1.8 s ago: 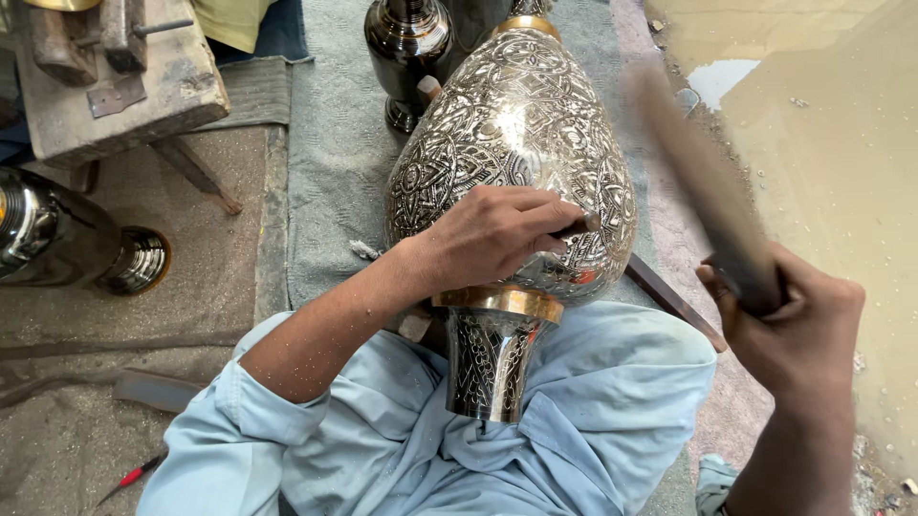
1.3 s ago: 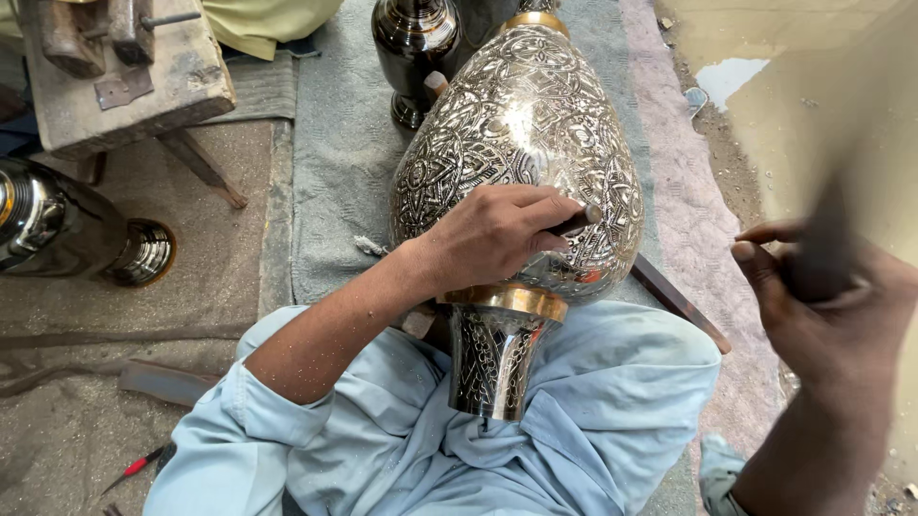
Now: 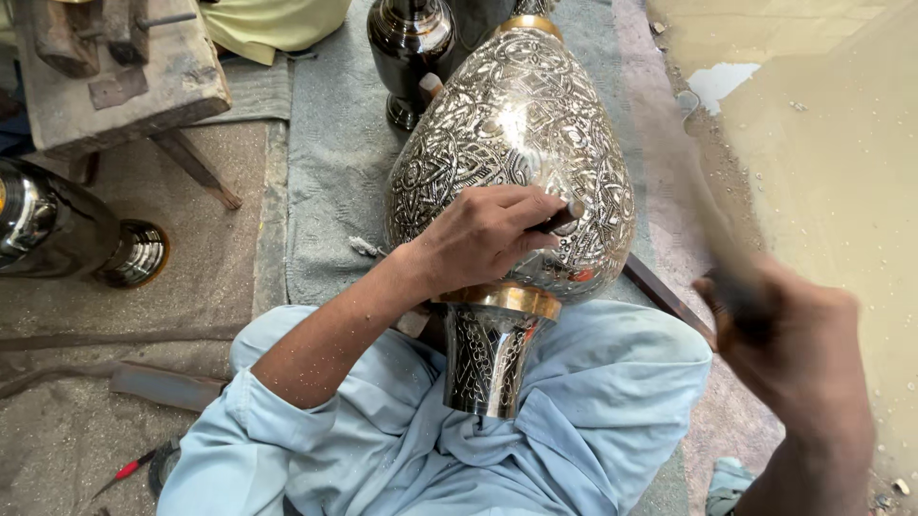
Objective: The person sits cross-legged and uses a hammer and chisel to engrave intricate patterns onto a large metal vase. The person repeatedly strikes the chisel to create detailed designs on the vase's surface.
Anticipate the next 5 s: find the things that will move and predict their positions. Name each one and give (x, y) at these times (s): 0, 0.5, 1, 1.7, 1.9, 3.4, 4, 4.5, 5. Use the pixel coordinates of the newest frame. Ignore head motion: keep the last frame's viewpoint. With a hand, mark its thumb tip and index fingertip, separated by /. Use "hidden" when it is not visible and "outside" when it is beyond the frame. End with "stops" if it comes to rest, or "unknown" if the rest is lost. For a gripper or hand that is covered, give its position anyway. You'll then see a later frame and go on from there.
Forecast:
wooden mallet stick: (699, 208) (636, 211) (716, 177) (843, 369) (775, 350) (856, 337) (806, 154) (675, 214) (664, 246)
small metal chisel: (561, 216) (555, 213) (554, 208) hidden hidden (577, 201) (580, 200) (585, 224) (582, 228)
left hand: (558, 243)/(564, 208) (554, 236)/(561, 201) (555, 233)/(553, 203) (460, 384)/(470, 388) unknown
right hand: (710, 299)/(731, 282) (714, 302)/(715, 276) (732, 268)/(752, 256) (723, 328)/(735, 326) (675, 348)/(679, 348) (751, 335)/(756, 340) (703, 287)/(719, 273) (690, 291)/(698, 274) (702, 321)/(711, 300)

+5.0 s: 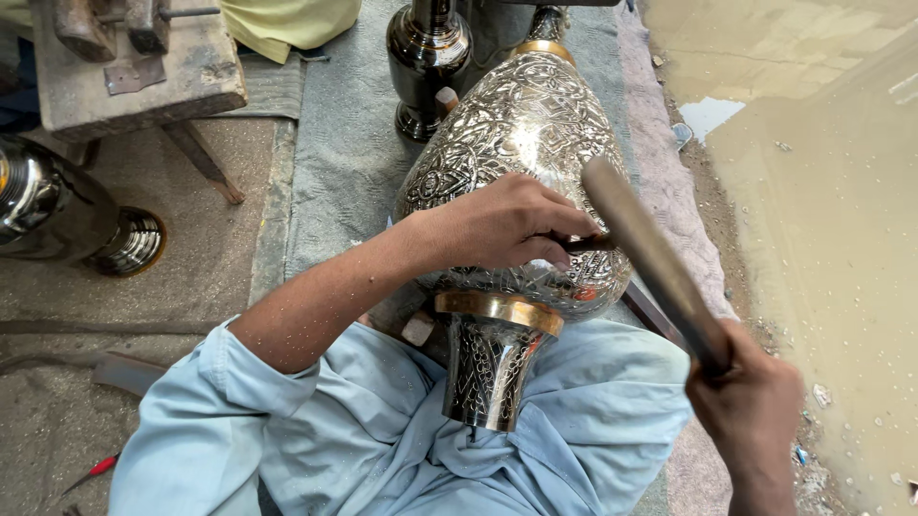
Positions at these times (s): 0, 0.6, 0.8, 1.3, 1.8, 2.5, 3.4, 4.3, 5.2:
wooden mallet stick: (657, 265) (669, 258) (658, 235) (660, 275) (640, 242) (610, 143) (595, 186) (580, 202) (615, 224)
small metal chisel: (587, 242) (580, 246) (575, 244) (575, 259) (524, 198) (526, 206) (528, 216) (512, 229) (536, 240)
left hand: (568, 267)/(600, 236) (561, 264)/(591, 242) (560, 269)/(587, 240) (555, 275)/(587, 251) (539, 213)/(528, 201) (547, 222)/(535, 205) (546, 232)/(533, 219) (540, 239)/(528, 229) (547, 249)/(540, 236)
right hand: (689, 339)/(699, 320) (680, 320)/(694, 311) (683, 310)/(697, 289) (675, 325)/(685, 308) (694, 311)/(699, 301) (741, 227)/(741, 210) (760, 255)/(742, 236) (751, 257)/(736, 234) (754, 310)/(743, 276)

